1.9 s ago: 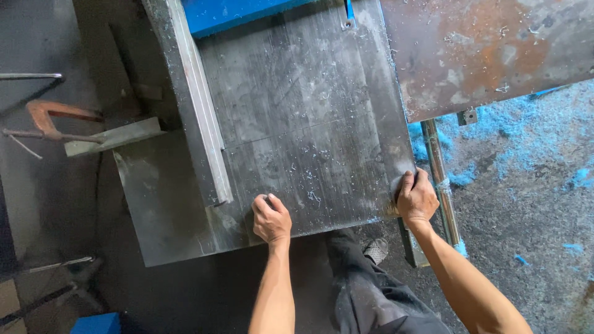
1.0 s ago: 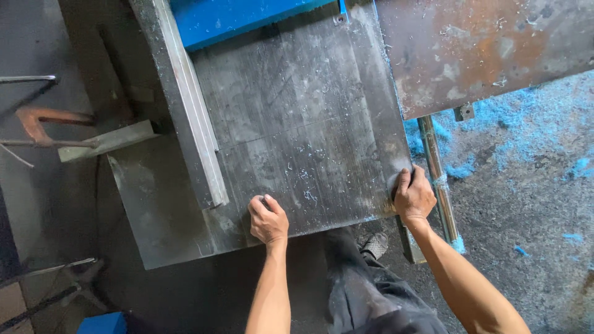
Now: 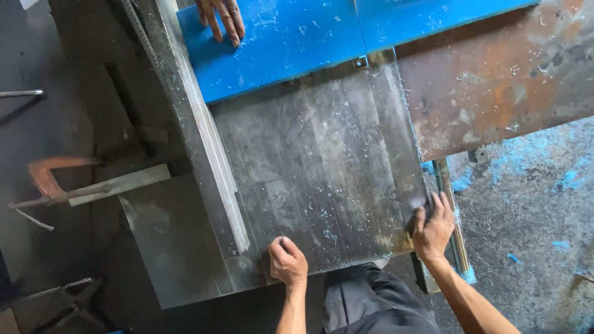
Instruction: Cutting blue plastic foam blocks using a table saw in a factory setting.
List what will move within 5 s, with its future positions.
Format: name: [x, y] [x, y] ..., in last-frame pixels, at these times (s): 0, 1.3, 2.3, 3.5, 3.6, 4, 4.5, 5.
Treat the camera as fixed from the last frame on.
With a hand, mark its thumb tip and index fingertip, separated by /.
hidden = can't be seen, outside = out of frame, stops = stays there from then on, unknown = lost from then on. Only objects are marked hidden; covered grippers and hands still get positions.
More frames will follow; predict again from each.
blue rectangular foam block: [274, 42] [294, 98] [349, 248] outside outside outside outside outside
left hand: [285, 238]/[282, 239] [282, 157]/[262, 143] [331, 285]/[335, 277] outside outside outside outside [590, 144]/[564, 140]
right hand: [421, 208]/[436, 194] [328, 176]/[318, 129] [405, 267]/[415, 252] outside outside outside outside outside

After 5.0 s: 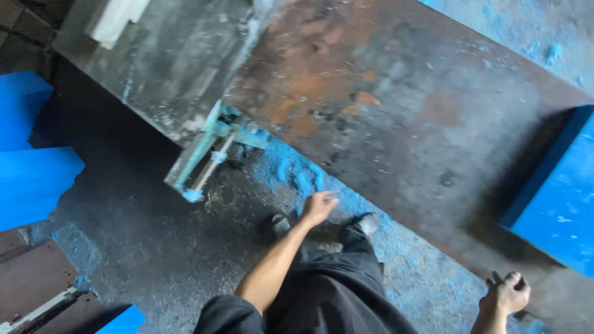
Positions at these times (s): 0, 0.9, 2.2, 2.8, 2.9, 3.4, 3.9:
left hand: [338, 201]/[335, 193] [189, 251]/[194, 251] [139, 197]/[144, 197] [136, 197]/[141, 196] [135, 200]/[140, 199] [131, 199]/[136, 199] [118, 158]/[121, 155]
right hand: [521, 273]/[522, 274] [318, 219]/[322, 221] [261, 254]/[268, 256] [253, 228]/[259, 228] [253, 233]/[259, 234] [252, 244]/[258, 244] [243, 255]/[250, 256]

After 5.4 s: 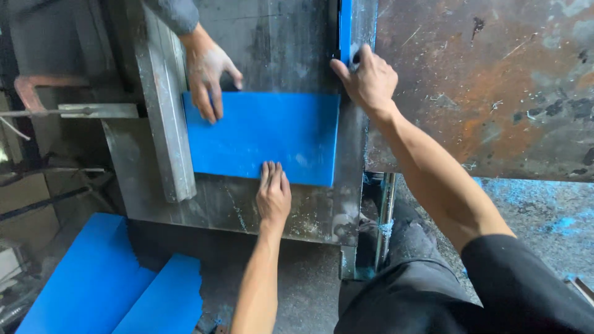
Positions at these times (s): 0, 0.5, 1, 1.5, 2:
blue rectangular foam block: [263, 137] [269, 192] [254, 179] [260, 194] [291, 256]
thin blue foam strip: [345, 32] [421, 208] [484, 192] hidden hidden
left hand: [282, 173]/[278, 163] [278, 230]/[259, 236] [286, 230]/[286, 231] [282, 235]/[285, 228] [311, 289]/[316, 281]
right hand: [334, 64]/[360, 63] [444, 243]/[446, 248] [476, 237]/[462, 232] [320, 219]/[325, 200] [329, 245]/[331, 234]

